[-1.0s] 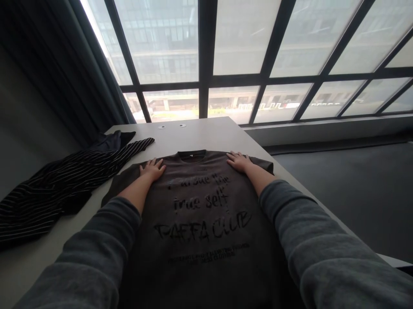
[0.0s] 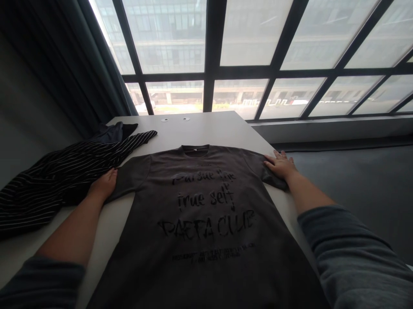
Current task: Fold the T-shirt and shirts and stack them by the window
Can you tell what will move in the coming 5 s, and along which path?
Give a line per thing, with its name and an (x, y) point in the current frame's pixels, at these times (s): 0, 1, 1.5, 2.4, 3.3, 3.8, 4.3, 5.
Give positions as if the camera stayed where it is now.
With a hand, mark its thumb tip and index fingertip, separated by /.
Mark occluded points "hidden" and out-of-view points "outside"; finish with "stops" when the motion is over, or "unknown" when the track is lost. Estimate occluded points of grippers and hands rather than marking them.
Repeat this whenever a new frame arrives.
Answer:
dark gray printed T-shirt: (203, 218) (203, 218) (209, 218) (207, 230) (205, 247) (207, 244) (208, 226) (207, 226)
right hand: (265, 161)/(265, 155) (265, 169)/(264, 162) (272, 165)/(275, 159) outside/(305, 296) outside (298, 198)/(300, 202) (281, 168)/(286, 168) (238, 157)/(235, 150)

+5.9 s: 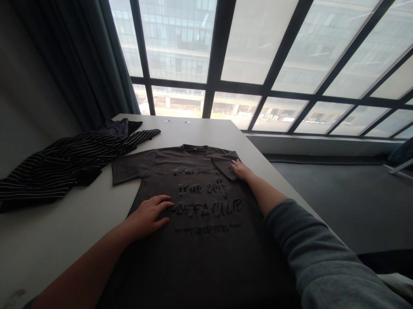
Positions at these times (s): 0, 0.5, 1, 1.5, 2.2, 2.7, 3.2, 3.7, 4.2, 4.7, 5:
left hand: (167, 218)/(173, 206) (166, 219)/(174, 206) (167, 220)/(174, 206) (166, 220)/(175, 206) (140, 177)/(133, 174) unknown

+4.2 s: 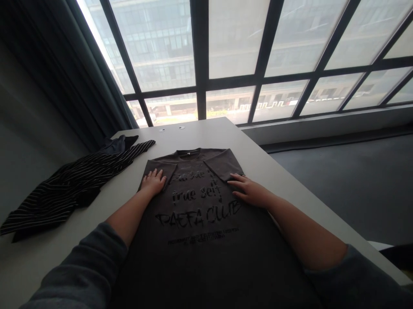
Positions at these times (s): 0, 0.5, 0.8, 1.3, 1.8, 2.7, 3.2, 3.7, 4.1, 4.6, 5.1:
dark gray printed T-shirt: (197, 218) (198, 219) (199, 223) (197, 230) (189, 235) (186, 231) (203, 232) (206, 224) (203, 216) (190, 207) (199, 207)
left hand: (166, 177)/(162, 171) (172, 180)/(169, 173) (166, 207)/(166, 192) outside/(120, 277) outside outside outside (178, 306)/(183, 267) (180, 288)/(185, 252) (172, 253)/(176, 226) (167, 299)/(181, 258)
right hand: (233, 193)/(227, 183) (229, 197)/(223, 182) (229, 196)/(224, 184) (234, 194)/(227, 185) (153, 190)/(154, 184) (140, 176)/(146, 170) (180, 172)/(184, 169) (173, 174)/(177, 166) (178, 165)/(186, 158) unknown

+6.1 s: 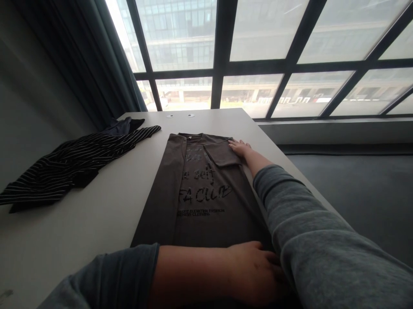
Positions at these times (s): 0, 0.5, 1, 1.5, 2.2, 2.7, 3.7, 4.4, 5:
dark gray printed T-shirt: (204, 197) (202, 197) (179, 205) (184, 199) (178, 219) (170, 255) (184, 197) (182, 209) (191, 215)
left hand: (280, 300)/(277, 294) (282, 302)/(279, 295) (199, 291)/(193, 294) (182, 308)/(175, 307) outside outside (161, 203)/(168, 192) (175, 243)/(183, 219) (168, 157)/(163, 148)

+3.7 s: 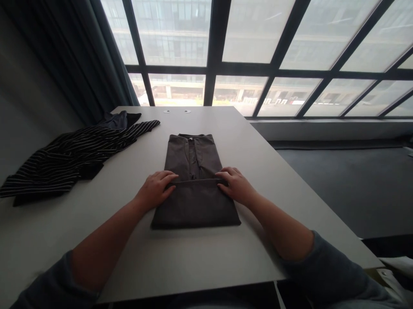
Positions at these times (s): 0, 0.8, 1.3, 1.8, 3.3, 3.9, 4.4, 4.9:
dark gray printed T-shirt: (195, 182) (195, 192) (197, 201) (197, 200) (197, 203) (197, 205) (196, 201) (195, 205)
left hand: (175, 188)/(179, 179) (191, 219)/(196, 200) (173, 150)/(167, 142) (177, 146)/(173, 143) (174, 170)/(174, 173) (182, 176)/(183, 165) (150, 238)/(168, 233) (153, 236)/(166, 234)
right hand: (218, 186)/(213, 177) (205, 220)/(197, 199) (209, 150)/(208, 147) (205, 140)/(207, 134) (217, 167)/(215, 167) (209, 169)/(207, 157) (240, 234)/(219, 227) (241, 232)/(224, 225)

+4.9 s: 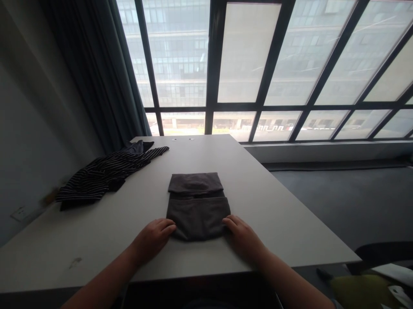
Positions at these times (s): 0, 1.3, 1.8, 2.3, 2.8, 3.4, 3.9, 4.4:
dark gray printed T-shirt: (197, 207) (198, 195) (196, 196) (195, 203) (203, 182) (235, 152) stops
left hand: (165, 230)/(175, 229) (182, 186)/(183, 183) (192, 192)/(192, 185) (179, 194)/(179, 195) (169, 184)/(169, 185) (171, 188)/(170, 190) stops
right hand: (235, 231)/(221, 224) (214, 184)/(211, 181) (204, 192)/(202, 184) (211, 190)/(209, 187) (212, 170)/(211, 168) (248, 156)/(250, 155) (233, 157)/(238, 152) (232, 157)/(234, 153)

